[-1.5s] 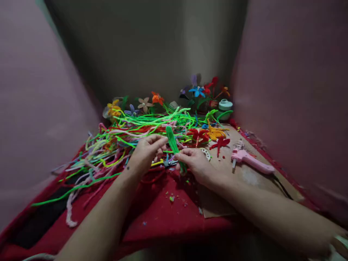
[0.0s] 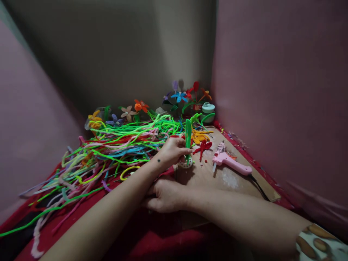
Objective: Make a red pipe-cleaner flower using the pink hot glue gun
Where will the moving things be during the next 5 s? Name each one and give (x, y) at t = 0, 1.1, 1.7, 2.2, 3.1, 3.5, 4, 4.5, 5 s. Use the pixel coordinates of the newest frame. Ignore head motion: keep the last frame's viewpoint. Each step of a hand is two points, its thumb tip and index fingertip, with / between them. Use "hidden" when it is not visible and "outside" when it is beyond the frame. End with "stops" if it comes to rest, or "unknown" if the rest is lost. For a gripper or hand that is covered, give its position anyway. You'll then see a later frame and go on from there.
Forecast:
green pipe-cleaner leaf: (188, 139) (194, 139) (197, 147) stops
green pipe-cleaner strands: hidden hidden hidden hidden (137, 120) (128, 109) (111, 78) (158, 135) (161, 152)
left hand: (193, 151)/(187, 152) (197, 154)/(190, 154) (178, 149)/(178, 152) (125, 129)/(126, 129) (127, 123)/(129, 121) (113, 107)/(113, 107) (124, 113)/(125, 118) (152, 155)/(155, 158) (147, 156)/(145, 165)
right hand: (143, 204)/(141, 206) (143, 206)/(150, 212) (143, 205)/(148, 213) (143, 206)/(153, 213) (145, 208)/(150, 212) (144, 205)/(151, 211) (145, 177)/(147, 186) (162, 146)/(161, 155) (158, 160)/(159, 166)

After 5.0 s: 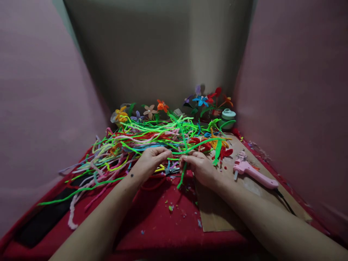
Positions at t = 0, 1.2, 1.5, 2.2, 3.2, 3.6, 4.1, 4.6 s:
green pipe-cleaner strands: (186, 151) (181, 154) (181, 156) (180, 155) (177, 155) (179, 156) (178, 164) (175, 161)
left hand: (174, 153)/(170, 162) (179, 153)/(176, 160) (179, 157)/(178, 158) (178, 155)/(173, 165) (174, 156)/(175, 165) (178, 158)/(179, 161) (180, 161)/(178, 158) (179, 160)/(178, 161)
right hand: (183, 158)/(183, 164) (183, 156)/(185, 171) (183, 158)/(183, 173) (181, 160)/(178, 166) (178, 157)/(180, 168) (181, 157)/(184, 165) (180, 167)/(181, 173) (178, 167)/(182, 172)

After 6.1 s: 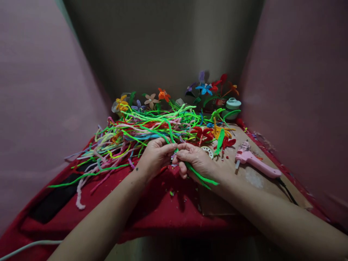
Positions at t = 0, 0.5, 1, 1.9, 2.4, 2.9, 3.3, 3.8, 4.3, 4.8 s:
green pipe-cleaner strands: (177, 152) (176, 148) (176, 145) (167, 152) (177, 149) (176, 146) (170, 145) (165, 143) stops
left hand: (181, 145)/(173, 148) (181, 145)/(172, 150) (181, 146)/(182, 146) (156, 126)/(153, 133) (178, 145)/(177, 149) (179, 148)/(178, 149) (171, 140)/(168, 145) (166, 136)/(161, 143) (164, 135)/(156, 142) (167, 137)/(161, 142)
right hand: (176, 152)/(179, 150) (176, 152)/(180, 157) (178, 153)/(182, 158) (171, 163)/(175, 168) (177, 154)/(177, 158) (178, 153)/(179, 158) (172, 159)/(171, 163) (173, 164)/(172, 161) (171, 167)/(171, 163) (171, 168)/(169, 164)

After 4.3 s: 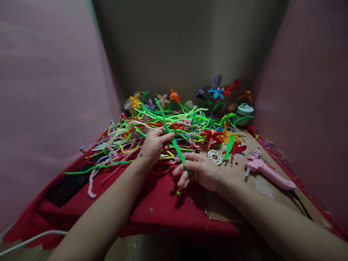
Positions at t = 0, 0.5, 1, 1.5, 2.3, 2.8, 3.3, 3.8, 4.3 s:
green pipe-cleaner strands: (174, 143) (176, 143) (186, 151) (186, 152) (191, 150) (190, 150) (189, 149) (190, 151) (185, 151)
left hand: (176, 134)/(167, 140) (179, 136)/(172, 141) (188, 145)/(179, 151) (188, 145)/(178, 150) (192, 150)/(193, 152) (189, 150)/(193, 150) (187, 150)/(195, 149) (187, 150)/(184, 153) (186, 155)/(186, 159)
right hand: (182, 166)/(181, 162) (182, 167)/(179, 163) (185, 156)/(186, 158) (186, 153)/(185, 155) (191, 152)/(190, 154) (191, 152)/(191, 155) (189, 152)/(191, 155) (191, 153)/(197, 158) (190, 157)/(193, 165)

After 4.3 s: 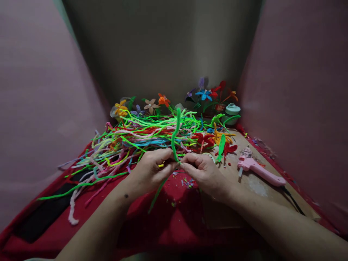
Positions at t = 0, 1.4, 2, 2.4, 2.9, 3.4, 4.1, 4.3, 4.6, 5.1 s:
green pipe-cleaner strands: (177, 160) (174, 158) (175, 161) (179, 161) (181, 155) (182, 169) (188, 169) (191, 169) (190, 165) (190, 168)
left hand: (177, 164)/(178, 169) (184, 161)/(176, 167) (176, 165)/(173, 172) (175, 160)/(170, 168) (179, 152)/(172, 153) (178, 157)/(171, 160) (179, 152)/(177, 156) (179, 152)/(179, 155) (179, 152)/(178, 155) (181, 150)/(180, 153)
right hand: (182, 165)/(185, 174) (185, 168)/(186, 176) (180, 167)/(181, 176) (178, 164)/(182, 172) (180, 159)/(184, 168) (184, 152)/(177, 144) (179, 160)/(180, 168) (181, 158)/(183, 166) (181, 158)/(185, 168) (179, 160)/(179, 166)

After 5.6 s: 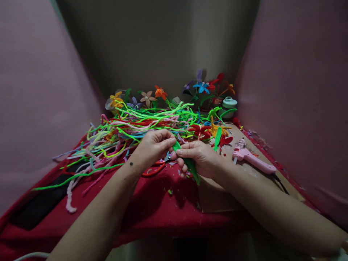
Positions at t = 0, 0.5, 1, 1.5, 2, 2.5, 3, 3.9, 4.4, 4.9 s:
green pipe-cleaner strands: (187, 159) (188, 162) (187, 161) (186, 158) (185, 152) (177, 153) (176, 148) (176, 147) (174, 147) (174, 144)
left hand: (178, 141)/(175, 145) (177, 143)/(177, 146) (178, 141)/(174, 147) (177, 138)/(174, 144) (182, 140)/(179, 143) (177, 138)/(166, 145) (180, 141)/(169, 149) (178, 140)/(168, 146) (171, 134)/(158, 139) (172, 134)/(165, 137)

